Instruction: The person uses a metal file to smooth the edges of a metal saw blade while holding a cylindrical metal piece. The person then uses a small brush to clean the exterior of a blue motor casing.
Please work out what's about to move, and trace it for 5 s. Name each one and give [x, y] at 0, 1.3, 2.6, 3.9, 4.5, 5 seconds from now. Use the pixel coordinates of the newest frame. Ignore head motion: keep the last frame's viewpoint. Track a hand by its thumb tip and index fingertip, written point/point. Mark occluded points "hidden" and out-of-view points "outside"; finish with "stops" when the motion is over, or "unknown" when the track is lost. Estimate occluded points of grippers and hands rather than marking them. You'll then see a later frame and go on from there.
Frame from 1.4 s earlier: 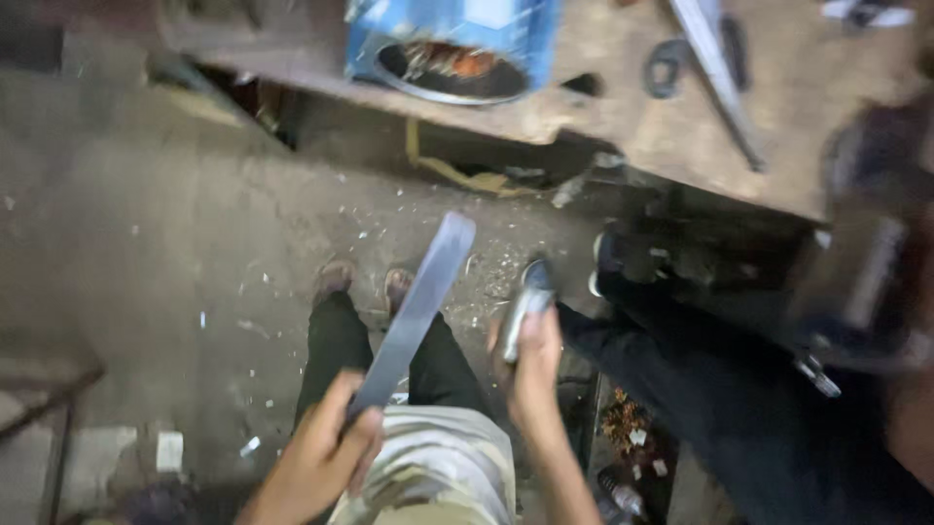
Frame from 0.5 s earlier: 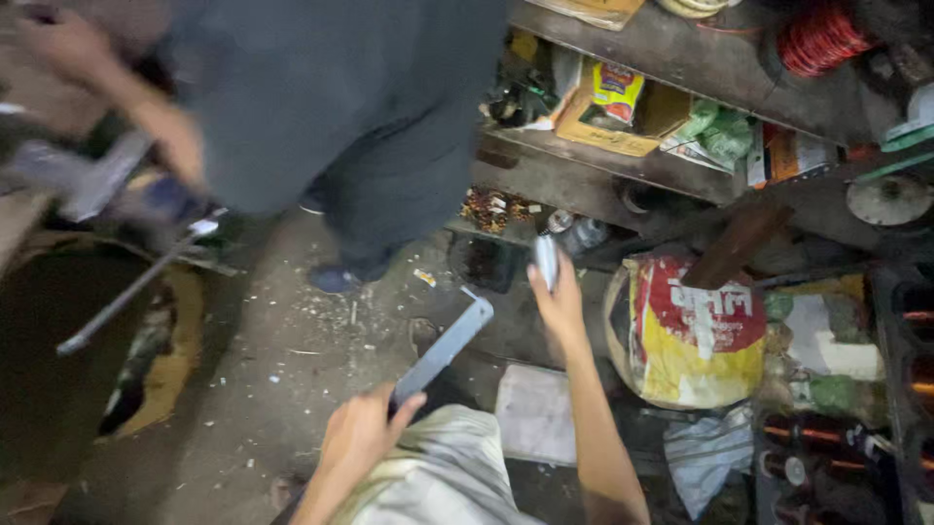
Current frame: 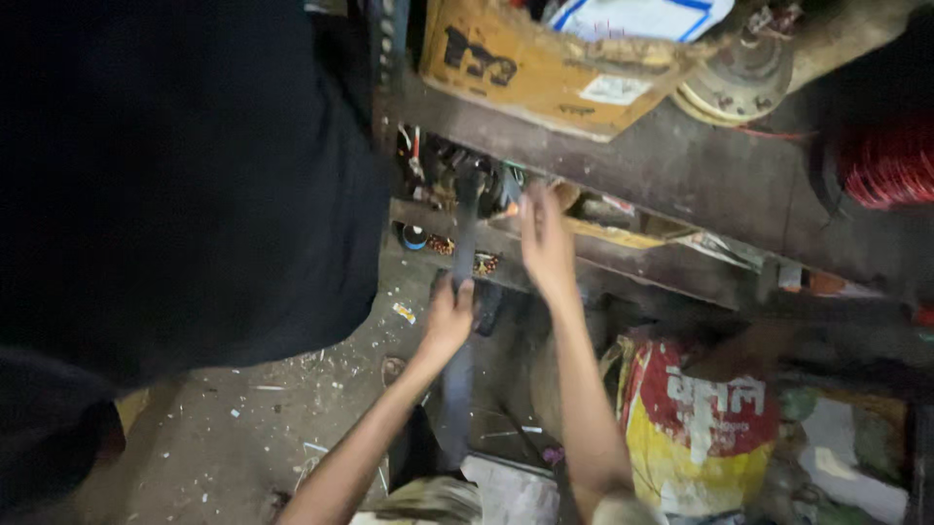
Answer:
green-handled screwdriver: hidden hidden hidden hidden [269, 239] outside
green-handled screwdriver: hidden hidden hidden hidden [286, 284] [180, 252]
left hand: [468, 277]/[461, 269] outside [85, 371]/[61, 354] [64, 377]/[36, 340] [10, 359]/outside outside
right hand: [522, 217]/[532, 197] [271, 86]/[270, 74] [197, 152]/[170, 124] [377, 135]/[382, 125] [271, 225]/[291, 229] [64, 250]/[96, 240]

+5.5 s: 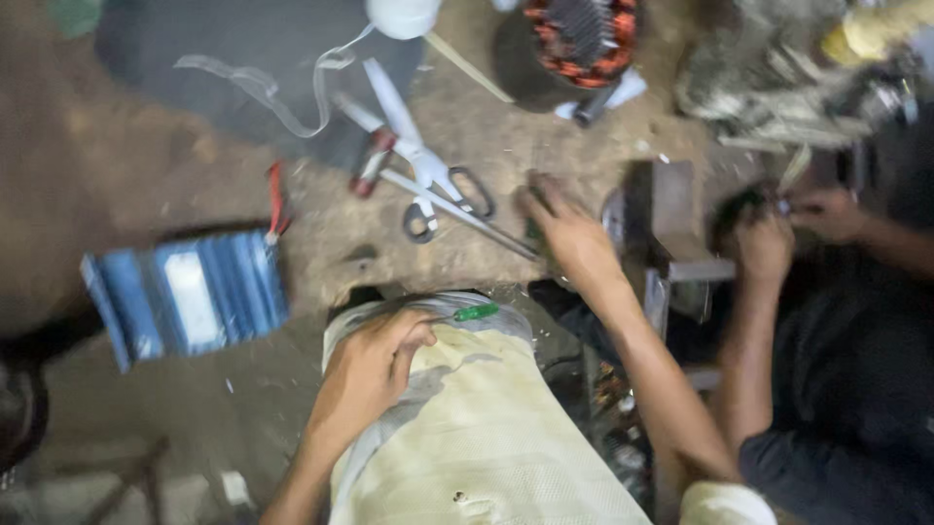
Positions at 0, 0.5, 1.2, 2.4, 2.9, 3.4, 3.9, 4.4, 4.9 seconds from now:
blue finned motor casing: [190, 296] [190, 296] [236, 278] [307, 275] [315, 263] [317, 263] [318, 280] [299, 270] [292, 272]
green-handled screwdriver: [458, 315] [426, 382] [335, 443] hidden hidden hidden hidden [363, 364] hidden
green-handled screwdriver: [534, 230] [572, 216] [572, 216] hidden hidden hidden hidden hidden hidden
left hand: [416, 338]/[430, 317] [188, 385]/[191, 367] [126, 257]/[180, 207] [246, 268]/[192, 240] [234, 253]/[172, 224] [236, 249]/[168, 222] [243, 258]/[183, 228] [247, 266]/[190, 237] [244, 264]/[191, 238]
right hand: [552, 221]/[528, 189] [421, 397]/[421, 370] [337, 445]/[332, 412] [345, 347]/[344, 325] [327, 342]/[321, 311] [329, 333]/[326, 319] [348, 352]/[345, 343] [346, 343]/[343, 324] [345, 341]/[344, 339]

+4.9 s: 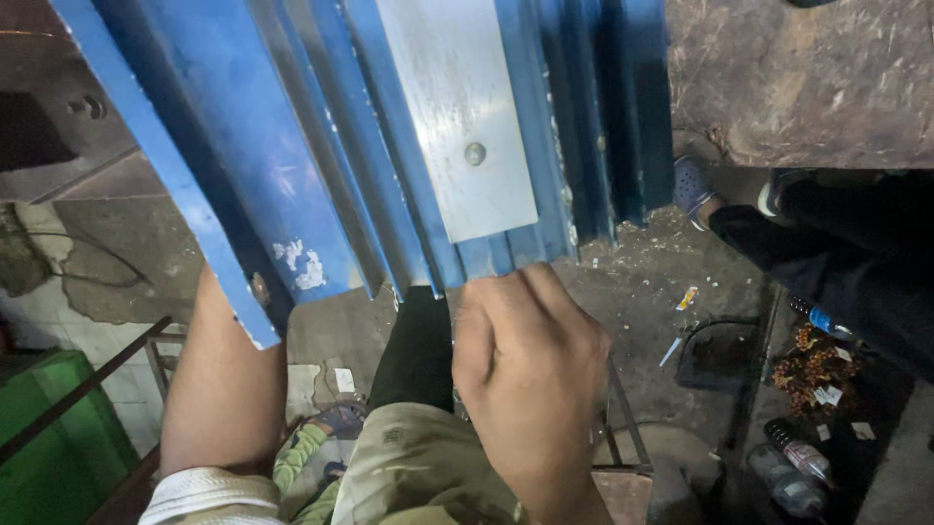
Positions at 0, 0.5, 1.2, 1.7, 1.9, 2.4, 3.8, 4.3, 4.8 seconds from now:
blue finned motor casing: [401, 139] [373, 115] [389, 108] [374, 118] [389, 122] [579, 113] [441, 135] [481, 119] [474, 129]
left hand: [316, 114]/[219, 37] [305, 105]/[211, 32] [309, 80]/[221, 1] [306, 104]/[231, 38] [306, 101]/[232, 37] [296, 81]/[227, 11] [294, 36]/outside [288, 15]/outside [284, 21]/outside
right hand: [481, 300]/[482, 295] [440, 226]/[439, 191] [484, 275]/[485, 269] [463, 261]/[459, 233] [434, 226]/[431, 193] [534, 247]/[535, 250] [553, 259]/[561, 240] [530, 256]/[560, 253] [563, 275]/[572, 256]

